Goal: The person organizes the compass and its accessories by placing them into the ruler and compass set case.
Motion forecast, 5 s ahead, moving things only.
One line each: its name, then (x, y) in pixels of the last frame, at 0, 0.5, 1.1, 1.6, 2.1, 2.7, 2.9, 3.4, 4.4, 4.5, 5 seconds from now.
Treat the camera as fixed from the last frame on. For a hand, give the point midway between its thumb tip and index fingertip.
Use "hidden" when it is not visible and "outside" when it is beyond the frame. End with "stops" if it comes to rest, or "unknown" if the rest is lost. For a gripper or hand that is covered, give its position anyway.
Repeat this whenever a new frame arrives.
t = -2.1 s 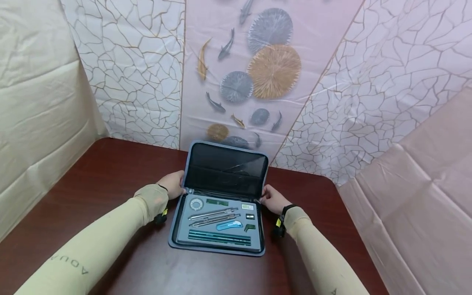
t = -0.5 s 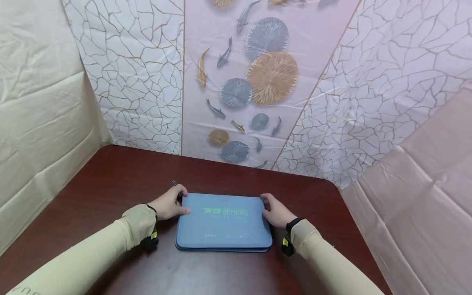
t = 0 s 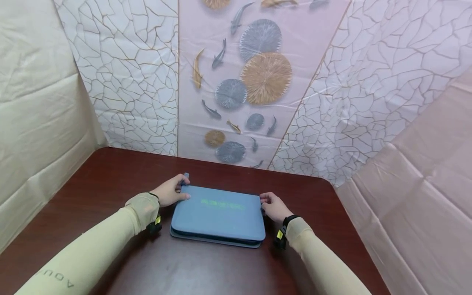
blue zippered compass set case: (219, 216) (218, 215) (218, 215) (218, 215) (218, 215) (218, 215) (218, 214) (218, 212) (223, 198) stops
left hand: (195, 190) (196, 195) (195, 195) (195, 195) (196, 195) (196, 196) (194, 193) (185, 198) (198, 196) stops
right hand: (265, 200) (263, 201) (263, 199) (263, 201) (268, 209) (269, 229) (267, 225) (266, 223) (269, 211) (269, 214) (267, 223)

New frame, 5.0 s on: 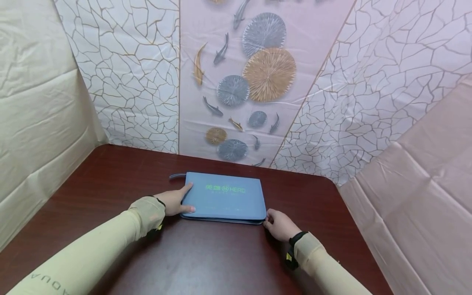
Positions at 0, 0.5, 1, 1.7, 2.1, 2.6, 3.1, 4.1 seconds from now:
left hand: (199, 195) (199, 195) (200, 195) (199, 196) (200, 196) (199, 195) (199, 199) (210, 204)
right hand: (270, 222) (265, 227) (264, 228) (254, 229) (237, 228) (220, 227) (245, 205) (261, 197)

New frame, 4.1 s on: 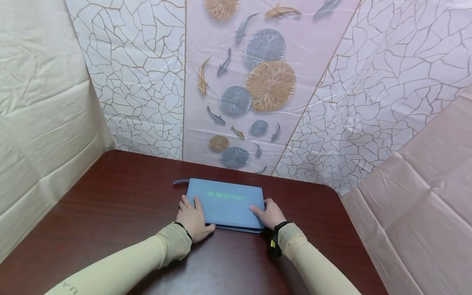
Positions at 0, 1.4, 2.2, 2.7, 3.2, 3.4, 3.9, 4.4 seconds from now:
left hand: (211, 209) (199, 210) (196, 205) (196, 206) (191, 213) (185, 216) (181, 222) (180, 215)

